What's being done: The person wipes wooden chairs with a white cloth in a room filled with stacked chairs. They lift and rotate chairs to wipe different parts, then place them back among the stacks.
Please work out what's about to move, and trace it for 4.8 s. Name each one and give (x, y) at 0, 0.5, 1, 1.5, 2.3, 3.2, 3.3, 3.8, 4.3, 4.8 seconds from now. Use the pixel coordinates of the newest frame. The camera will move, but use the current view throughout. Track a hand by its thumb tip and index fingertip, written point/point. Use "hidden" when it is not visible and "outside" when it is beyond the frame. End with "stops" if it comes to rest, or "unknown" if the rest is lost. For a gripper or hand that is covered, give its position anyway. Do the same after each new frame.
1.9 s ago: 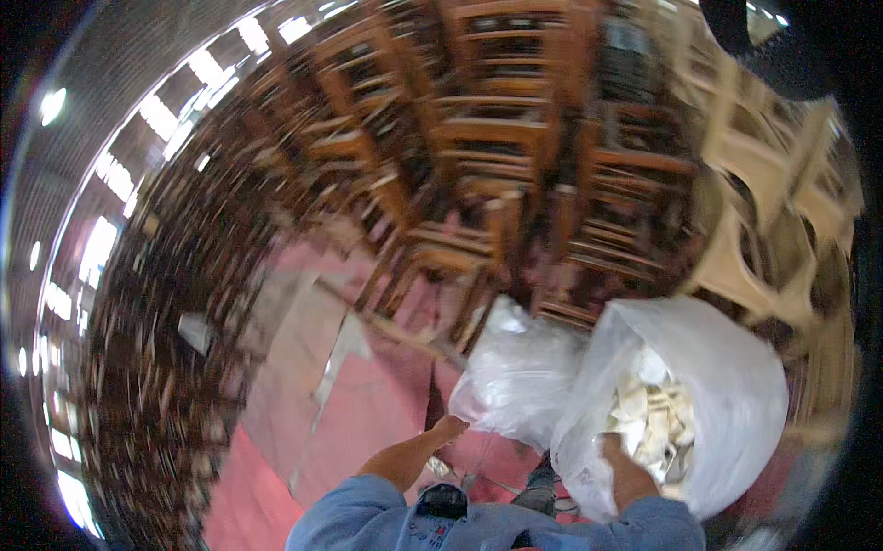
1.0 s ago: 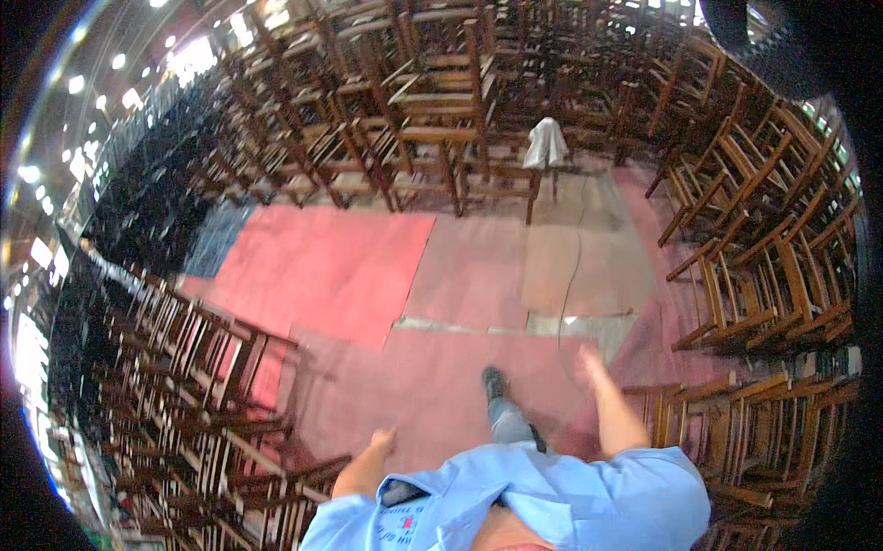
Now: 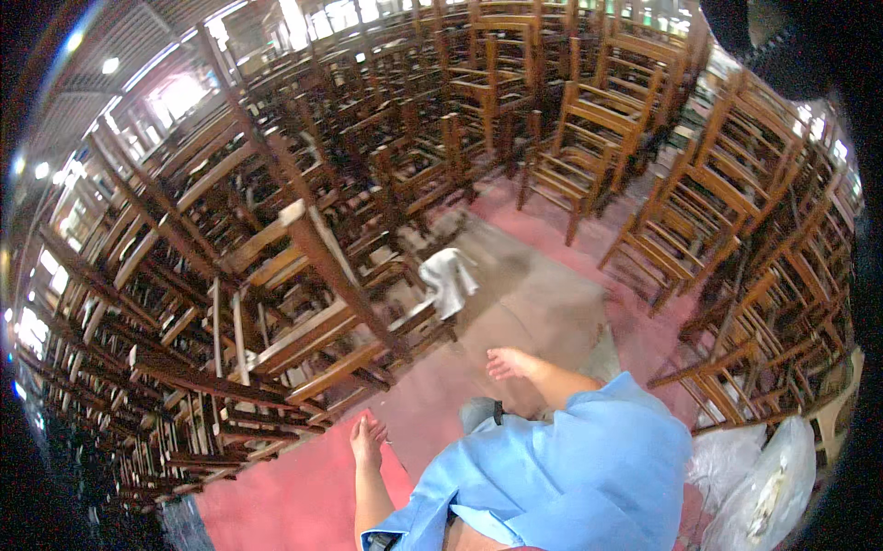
dark wooden chair frame: (297, 324) (297, 324) (288, 331) (309, 325) (291, 316) outside outside outside (676, 550) outside
left hand: (361, 419)/(365, 418) (309, 365)/(328, 357) (314, 350)/(332, 350) (325, 352)/(333, 358) (315, 339)/(327, 343) (530, 545)/(506, 544) outside (703, 508)/(693, 504) (709, 505)/(700, 505) outside
right hand: (486, 354)/(485, 361) (337, 179)/(336, 185) (287, 218)/(288, 228) (267, 240)/(278, 251) (260, 227)/(262, 223) (277, 512)/(278, 501) outside outside outside outside

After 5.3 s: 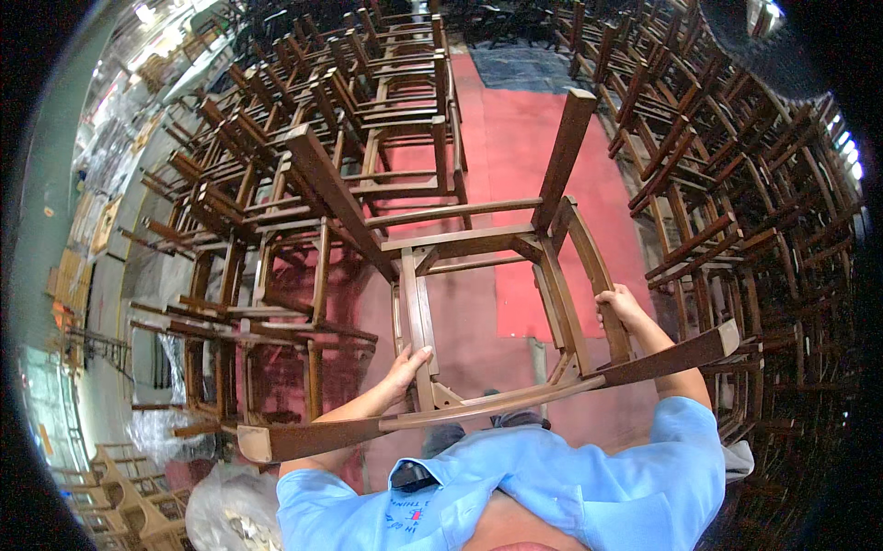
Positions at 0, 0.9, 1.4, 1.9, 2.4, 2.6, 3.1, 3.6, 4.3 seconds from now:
dark wooden chair frame: (486, 320) (421, 244) (420, 248) (433, 259) stops
white cloth: (738, 460) (738, 460) (738, 460) (738, 460) (738, 460) (738, 460) (738, 460) (761, 472) (744, 418)
left hand: (427, 350)/(429, 349) (382, 274)/(379, 267) (359, 287)/(363, 292) (377, 352)/(377, 359) (503, 368)/(495, 369) (566, 371)/(557, 370) (722, 327)/(716, 326) (753, 352)/(748, 349) (766, 355)/(760, 355)
right hand: (599, 298)/(600, 299) (506, 259)/(508, 258) (489, 261)/(491, 257) (514, 331)/(517, 333) (615, 488)/(608, 492) (636, 487)/(628, 489) (733, 494)/(721, 485) (777, 470)/(775, 468) (764, 413)/(762, 416)

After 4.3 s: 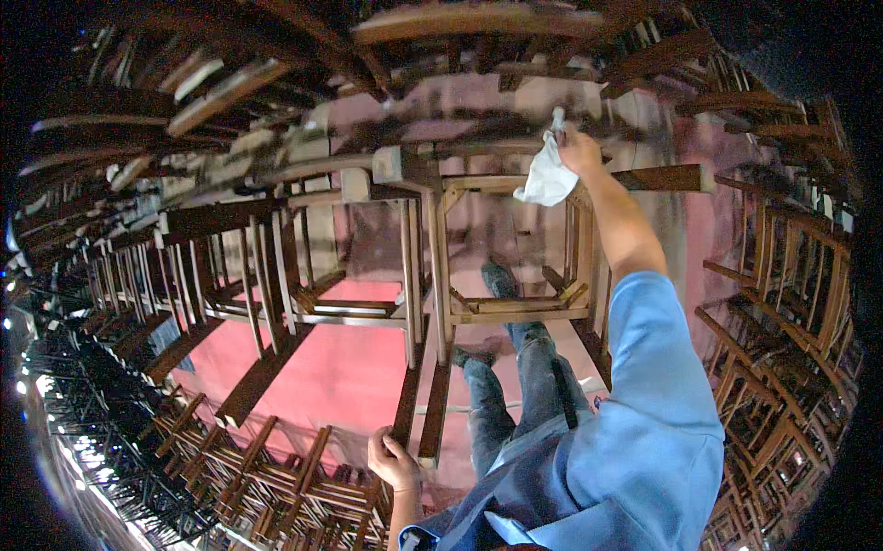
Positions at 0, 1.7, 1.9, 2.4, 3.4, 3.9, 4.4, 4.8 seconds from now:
white cloth: (548, 174) (501, 328) (526, 350) (531, 308) (522, 311) (408, 366) (400, 302) (397, 310)
left hand: (387, 436)/(388, 430) (382, 430)/(384, 421) (367, 444)/(370, 427) (469, 441)/(462, 437) (495, 437)/(486, 434) (480, 439)/(472, 435) (443, 432)/(444, 430) (406, 426)/(405, 426)
right hand: (559, 134)/(564, 131) (520, 334)/(526, 319) (546, 353)/(554, 341) (535, 311)/(534, 296) (540, 327)/(537, 307) (426, 355)/(420, 337) (420, 303)/(413, 287) (338, 320)/(336, 309)

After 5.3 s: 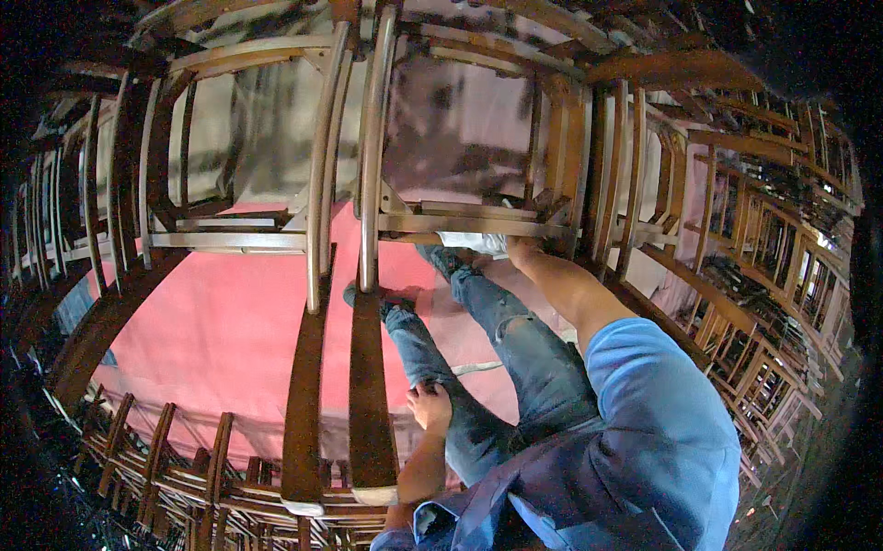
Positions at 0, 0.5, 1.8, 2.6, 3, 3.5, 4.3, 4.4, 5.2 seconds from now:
white cloth: (473, 244) (481, 222) (450, 12) (583, 27) outside outside (225, 56) (233, 38) (250, 237)
left hand: (436, 386)/(416, 382) (397, 374)/(389, 373) (436, 365)/(421, 370) (399, 380)/(386, 380) (339, 401)/(335, 398) (296, 400)/(298, 397) (277, 385)/(281, 383) (279, 386)/(282, 384) (273, 393)/(274, 391)
right hand: (505, 256)/(503, 245) (530, 212)/(536, 179) (422, 5)/outside (602, 47)/(608, 29) outside (304, 20)/outside (208, 36)/(235, 11) (242, 25)/outside (280, 273)/(296, 243)

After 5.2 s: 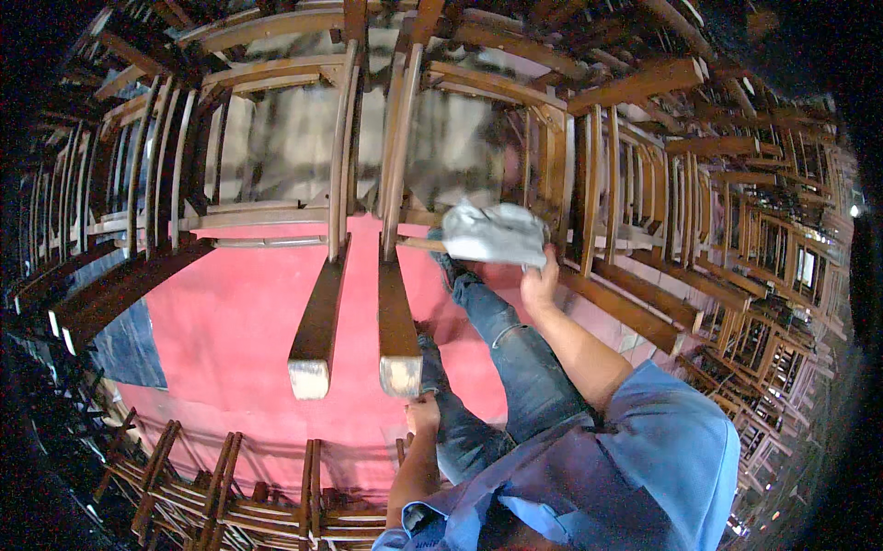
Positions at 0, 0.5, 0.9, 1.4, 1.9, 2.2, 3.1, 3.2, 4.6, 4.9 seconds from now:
white cloth: (494, 234) (495, 258) (380, 257) (487, 249) (470, 254) (375, 246) (355, 261) (361, 264) (319, 258) (333, 254)
left hand: (431, 396)/(422, 397) (449, 414)/(434, 416) (459, 411)/(443, 415) (457, 411)/(441, 415) (461, 411)/(448, 416) (460, 412)/(451, 417) (400, 425)/(399, 424) (397, 432)/(398, 431) (296, 412)/(291, 407) (281, 411)/(277, 404)
right hand: (532, 261)/(542, 241) (504, 269)/(506, 242) (386, 249)/(384, 239) (503, 258)/(502, 235) (480, 254)/(482, 240) (407, 258)/(411, 243) (373, 277)/(380, 270) (368, 259)/(374, 263) (329, 250)/(336, 230) (225, 231)/(232, 223)

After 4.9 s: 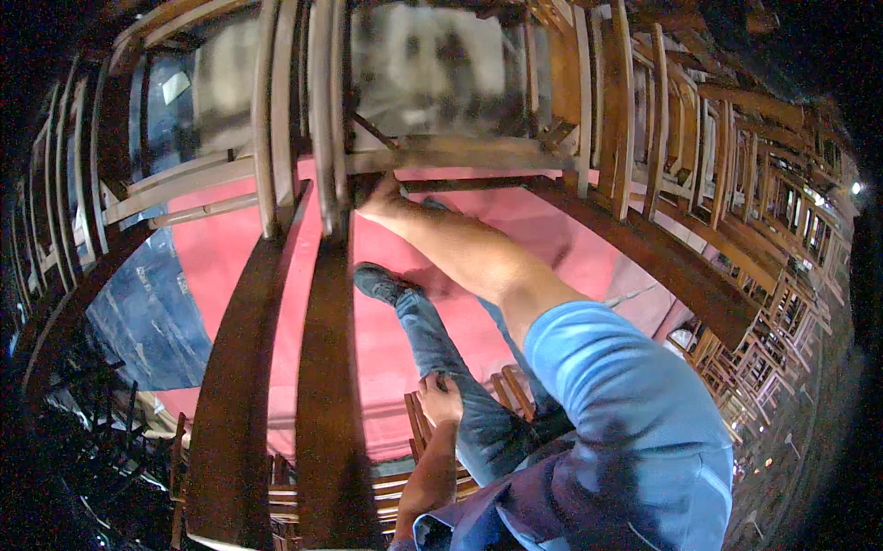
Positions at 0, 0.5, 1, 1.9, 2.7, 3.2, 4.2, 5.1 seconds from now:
white cloth: (474, 191) (492, 182) (354, 205) (517, 82) outside outside outside (221, 259)
left hand: (448, 377)/(436, 372) (444, 376)/(434, 373) (437, 379)/(428, 377) (417, 353)/(405, 358) (462, 347)/(446, 343) (470, 341)/(456, 341) (415, 360)/(406, 360) (377, 385)/(378, 381)
right hand: (338, 185)/(341, 174) (509, 182)/(511, 177) (346, 209)/(346, 194) (555, 30)/(570, 1) outside outside unknown

